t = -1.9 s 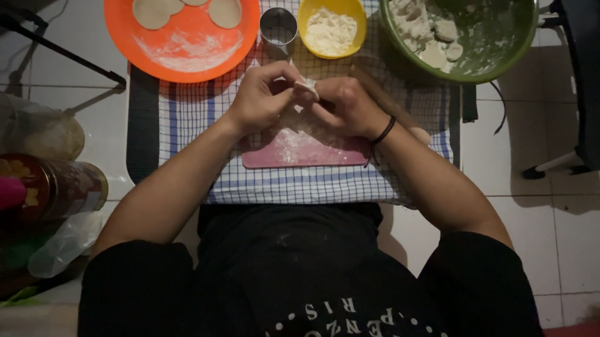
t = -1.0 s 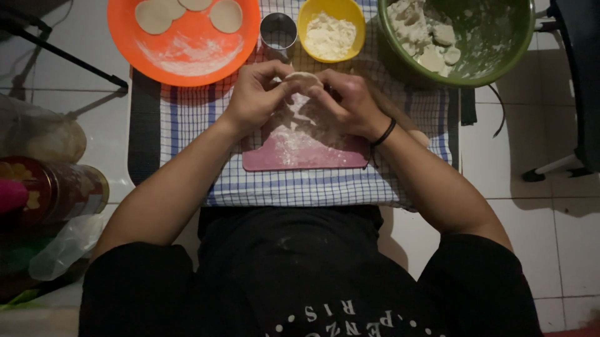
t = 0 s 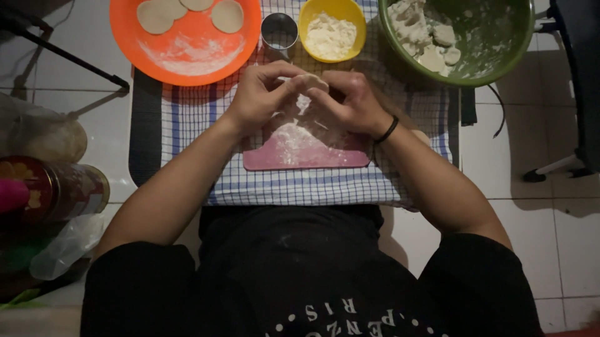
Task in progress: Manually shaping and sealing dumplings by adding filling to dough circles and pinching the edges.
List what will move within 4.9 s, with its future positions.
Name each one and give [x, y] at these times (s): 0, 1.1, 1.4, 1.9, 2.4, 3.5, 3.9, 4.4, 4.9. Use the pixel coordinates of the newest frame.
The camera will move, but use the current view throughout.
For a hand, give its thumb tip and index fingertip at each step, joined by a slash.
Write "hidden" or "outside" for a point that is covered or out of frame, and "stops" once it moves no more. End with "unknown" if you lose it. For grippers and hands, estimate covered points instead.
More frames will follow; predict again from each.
left hand: [305, 83]/[311, 84] [304, 86]/[304, 84] [308, 89]/[310, 58] [302, 91]/[310, 89] [308, 90]/[315, 69] [303, 86]/[306, 85] [307, 88]/[309, 80] [296, 76]/[296, 69] [292, 70]/[291, 57]
right hand: [312, 95]/[321, 101] [309, 101]/[306, 97] [311, 101]/[306, 100] [308, 109]/[301, 105] [311, 101]/[303, 95] [305, 110]/[309, 109] [306, 107]/[322, 113] [309, 98]/[311, 102] [307, 100]/[313, 105]

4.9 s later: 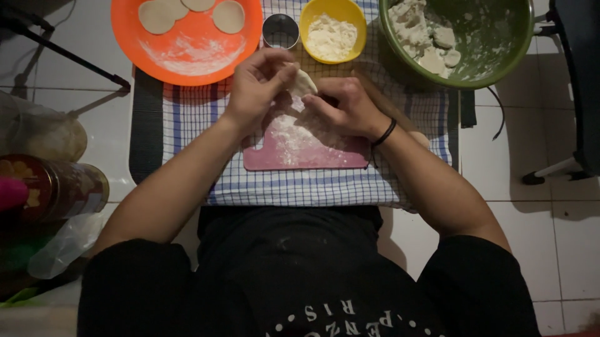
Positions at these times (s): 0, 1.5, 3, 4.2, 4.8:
small dough dumpling: [303, 82] [321, 64] [317, 76] [315, 84] [313, 86]
left hand: [294, 71]/[293, 58] [311, 73]/[313, 69] [314, 96]/[317, 73] [312, 94]/[309, 90] [312, 86]/[313, 85]
right hand: [309, 101]/[315, 106] [324, 75]/[323, 63] [316, 80]/[319, 73] [313, 87]/[328, 106] [311, 95]/[328, 105]

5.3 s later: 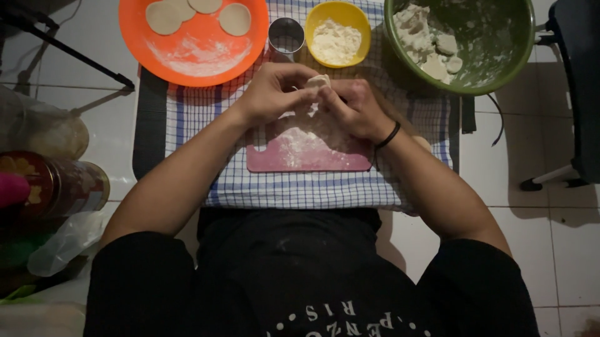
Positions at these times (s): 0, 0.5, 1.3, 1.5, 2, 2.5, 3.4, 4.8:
small dough dumpling: [319, 82] [322, 88] [323, 86] [322, 81] [318, 73] [309, 74] [307, 77] [312, 77]
left hand: [315, 99]/[322, 83] [311, 104]/[318, 83] [322, 102]/[320, 86] [315, 92]/[317, 77] [308, 74]/[309, 59] [301, 70]/[307, 51] [301, 71]/[309, 56] [310, 77]/[310, 66]
right hand: [323, 93]/[322, 103] [321, 100]/[317, 105] [323, 85]/[329, 111] [324, 89]/[316, 95] [319, 90]/[321, 102] [317, 101]/[316, 81] [322, 96]/[316, 99] [312, 99]/[326, 83]

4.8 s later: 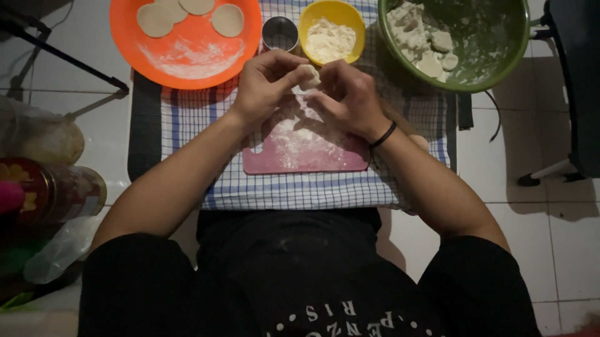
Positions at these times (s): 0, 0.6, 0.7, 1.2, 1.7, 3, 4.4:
small dough dumpling: [308, 77] [317, 74] [317, 78] [316, 82] [315, 90] [315, 84] [313, 89]
left hand: [306, 76]/[306, 65] [311, 84]/[312, 56] [314, 88]/[316, 75] [310, 93]/[315, 75] [314, 93]/[310, 92] [312, 84]/[316, 75] [314, 90]/[306, 93]
right hand: [308, 98]/[322, 83] [321, 84]/[321, 70] [322, 88]/[323, 80] [324, 91]/[324, 87] [317, 98]/[318, 97] [315, 94]/[316, 86] [311, 97]/[315, 95]

